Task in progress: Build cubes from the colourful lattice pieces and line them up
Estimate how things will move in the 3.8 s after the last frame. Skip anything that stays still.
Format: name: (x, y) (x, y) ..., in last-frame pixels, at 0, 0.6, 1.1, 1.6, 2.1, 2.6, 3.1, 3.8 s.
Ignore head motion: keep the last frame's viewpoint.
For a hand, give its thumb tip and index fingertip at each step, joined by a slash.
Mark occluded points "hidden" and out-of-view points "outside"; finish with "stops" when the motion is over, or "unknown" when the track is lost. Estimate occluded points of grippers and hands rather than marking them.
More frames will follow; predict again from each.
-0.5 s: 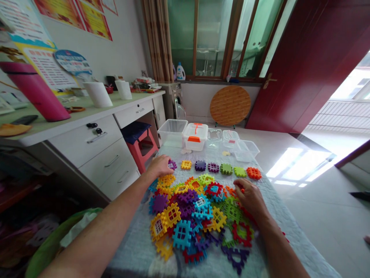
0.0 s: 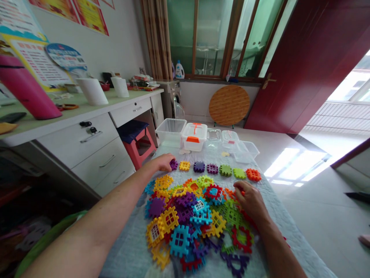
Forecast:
yellow lattice piece: (164, 183) (164, 183) (164, 183) (164, 183) (167, 180) (173, 182) (176, 179) (171, 185)
left hand: (169, 171)/(174, 164) (168, 169)/(174, 163) (169, 170)/(175, 163) (163, 181)/(167, 174) (168, 183)/(170, 175) (175, 186)/(174, 177) (176, 186)/(178, 174) (165, 193)/(172, 182)

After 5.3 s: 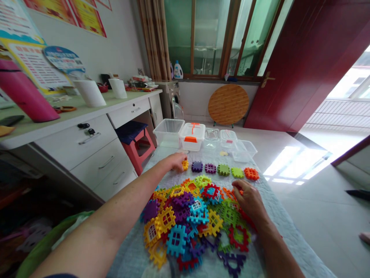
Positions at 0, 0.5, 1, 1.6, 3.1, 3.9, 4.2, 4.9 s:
solid purple square piece: (151, 210) (151, 210) (151, 210) (150, 211) (183, 182) stops
left hand: (181, 171)/(186, 163) (182, 172)/(187, 166) (182, 173)/(189, 160) (148, 218)/(156, 194) (172, 186)/(172, 178) (148, 181)/(151, 178) (152, 181)/(155, 177) (156, 185)/(156, 179)
right hand: (235, 187)/(231, 187) (235, 188)/(231, 187) (236, 187)/(232, 187) (234, 188)/(231, 188) (233, 188)/(230, 189) (232, 190)/(229, 189) (231, 189)/(227, 189) (256, 198)/(250, 193)

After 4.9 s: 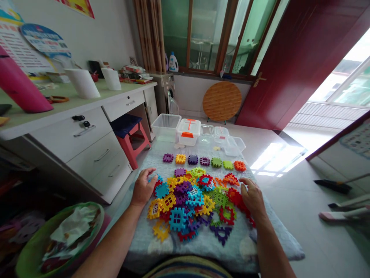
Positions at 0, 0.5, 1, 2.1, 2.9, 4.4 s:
right hand: (242, 185)/(237, 181) (236, 178)/(234, 175) (236, 195)/(237, 190) (235, 195)/(235, 186) (233, 195)/(232, 188) (242, 190)/(238, 186)

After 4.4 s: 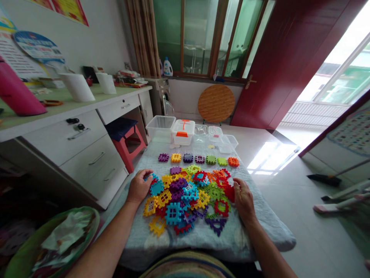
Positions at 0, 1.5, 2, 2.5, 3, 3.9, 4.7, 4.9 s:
solid light blue square piece: (157, 188) (157, 187) (142, 180) (146, 176) (149, 180) (148, 179) (145, 181) (146, 183)
left hand: (151, 176)/(152, 173) (155, 191)/(152, 183) (146, 182)/(146, 181) (145, 179)/(144, 175) (150, 183)/(150, 179) (150, 181)/(151, 175) (149, 181)/(149, 175) (147, 178)/(149, 175)

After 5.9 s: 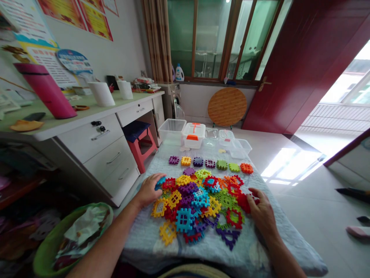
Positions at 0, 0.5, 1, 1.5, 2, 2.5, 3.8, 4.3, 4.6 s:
purple lattice piece: (173, 161) (173, 161) (172, 160) (204, 151) (209, 162) stops
solid light blue square piece: (160, 182) (159, 185) (157, 184) (158, 183) (158, 183) (157, 184) (165, 166) (164, 167) (162, 168)
light blue lattice piece: (162, 181) (157, 188) hidden hidden hidden hidden hidden hidden hidden
left hand: (158, 191)/(166, 176) (161, 196)/(166, 177) (162, 187)/(164, 177) (161, 189)/(164, 177) (160, 189)/(163, 176) (153, 194)/(164, 176) (164, 170)/(167, 167) (165, 165)/(169, 165) (163, 162)/(165, 158)
right hand: (249, 195)/(248, 190) (202, 160)/(201, 154) (173, 166)/(172, 157) (205, 156)/(201, 146) (212, 167)/(207, 155) (232, 171)/(232, 158) (254, 188)/(257, 180) stops

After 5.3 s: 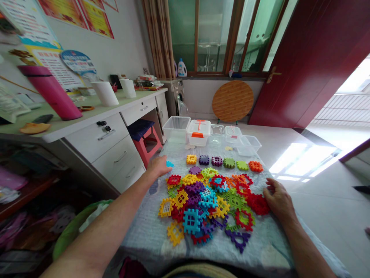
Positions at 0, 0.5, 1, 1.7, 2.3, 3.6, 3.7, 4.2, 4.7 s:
solid light blue square piece: (169, 164) (172, 164) (181, 159) stops
red lattice frame piece: (218, 181) (218, 181) (218, 181) (218, 181) (218, 181) (218, 181) (219, 181) (193, 159) (175, 167)
left hand: (171, 169)/(168, 161) (171, 169)/(171, 156) (177, 165)/(182, 159) (177, 165)/(184, 150) (169, 189)/(174, 175) (214, 191)/(218, 178) (218, 192)/(222, 182) (195, 157)/(197, 157) (182, 165)/(179, 165)

